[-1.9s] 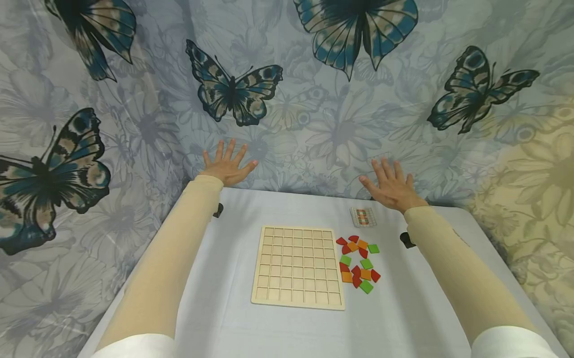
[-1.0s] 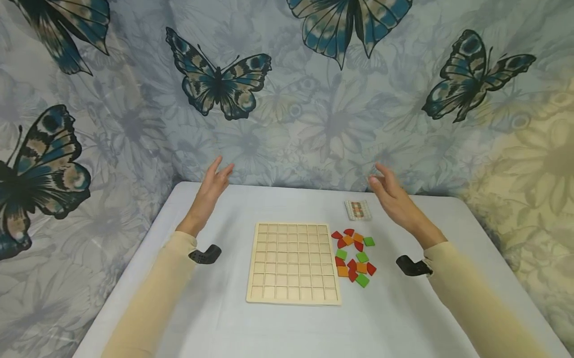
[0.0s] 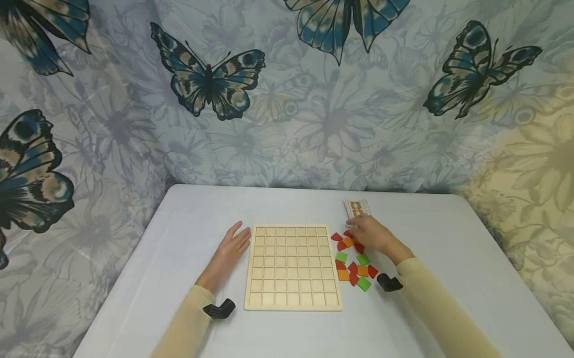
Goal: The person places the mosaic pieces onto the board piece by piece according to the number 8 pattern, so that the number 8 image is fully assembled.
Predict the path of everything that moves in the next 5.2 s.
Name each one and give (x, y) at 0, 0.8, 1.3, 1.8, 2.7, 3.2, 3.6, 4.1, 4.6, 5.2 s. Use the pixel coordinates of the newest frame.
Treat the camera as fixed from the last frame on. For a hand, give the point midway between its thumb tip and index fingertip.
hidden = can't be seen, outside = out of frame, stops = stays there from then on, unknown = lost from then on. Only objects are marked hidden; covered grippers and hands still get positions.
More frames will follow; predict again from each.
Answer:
red quarter-circle mosaic piece: (347, 234) (348, 234) (339, 219) (322, 211) (310, 210) (307, 215) (303, 219) (300, 225) (301, 230) (300, 231)
right hand: (356, 229) (357, 234) (350, 220) (332, 211) (320, 212) (316, 216) (313, 220) (310, 226) (310, 230) (310, 231)

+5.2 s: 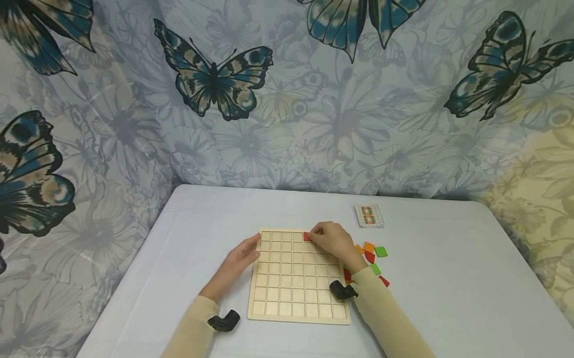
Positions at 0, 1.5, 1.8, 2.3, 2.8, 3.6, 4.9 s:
orange square mosaic piece: (357, 250) (357, 250) (357, 250) (357, 250) (357, 250) (357, 251) (345, 226)
left hand: (267, 243) (277, 264) unknown
right hand: (317, 237) (339, 218) (352, 220) (367, 229) (372, 241) (364, 253) (355, 226)

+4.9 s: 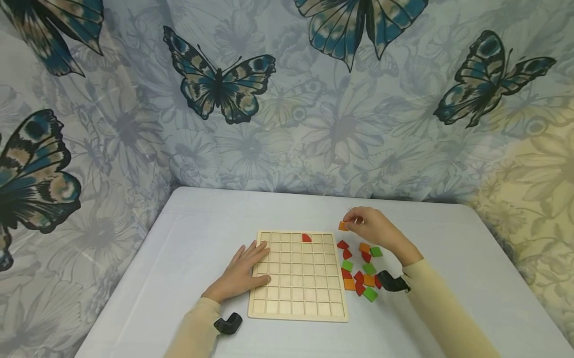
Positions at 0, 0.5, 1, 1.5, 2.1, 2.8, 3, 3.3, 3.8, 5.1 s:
orange square mosaic piece: (343, 226) (322, 214) (310, 216) (299, 221) (298, 231) (297, 237) stops
right hand: (352, 226) (332, 213) (318, 214) (308, 219) (305, 229) (304, 234) (304, 234) (304, 234) (304, 234) (319, 222)

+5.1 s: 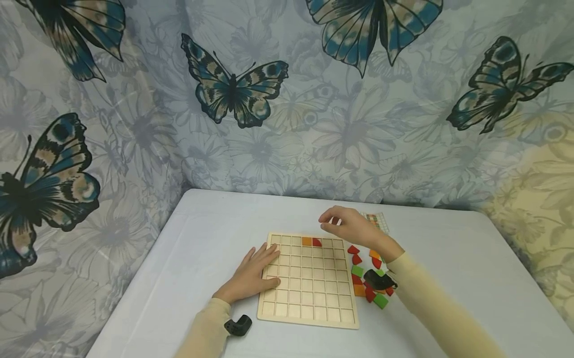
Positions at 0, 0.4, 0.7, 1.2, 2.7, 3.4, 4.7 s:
red quarter-circle mosaic piece: (353, 250) (353, 250) (353, 250) (353, 250) (353, 249) (353, 249) (345, 230)
right hand: (329, 226) (341, 228) (350, 229) (358, 234) (357, 252) (359, 253) (352, 234)

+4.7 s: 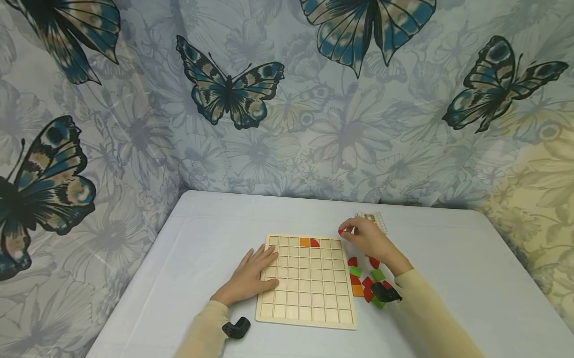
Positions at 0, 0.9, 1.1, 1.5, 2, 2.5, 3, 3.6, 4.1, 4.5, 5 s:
red quarter-circle mosaic piece: (343, 231) (321, 228) (318, 227) (311, 227) (304, 227) (296, 232) (294, 237) (294, 241) stops
right hand: (349, 234) (330, 229) (327, 227) (321, 226) (315, 227) (306, 231) (304, 233) (304, 238) (303, 239) (304, 239) (311, 230)

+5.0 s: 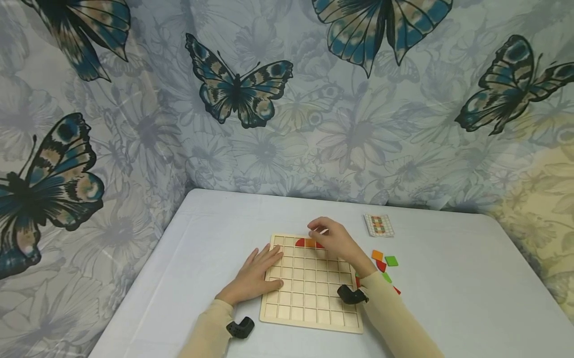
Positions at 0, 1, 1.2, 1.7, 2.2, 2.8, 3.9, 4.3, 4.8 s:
green square mosaic piece: (391, 261) (391, 261) (391, 261) (391, 261) (391, 261) (391, 261) (388, 250) (376, 234) (354, 228)
right hand: (317, 231) (357, 240) (366, 243) (392, 245) (401, 250) (402, 256) (400, 254) (388, 235) (366, 226)

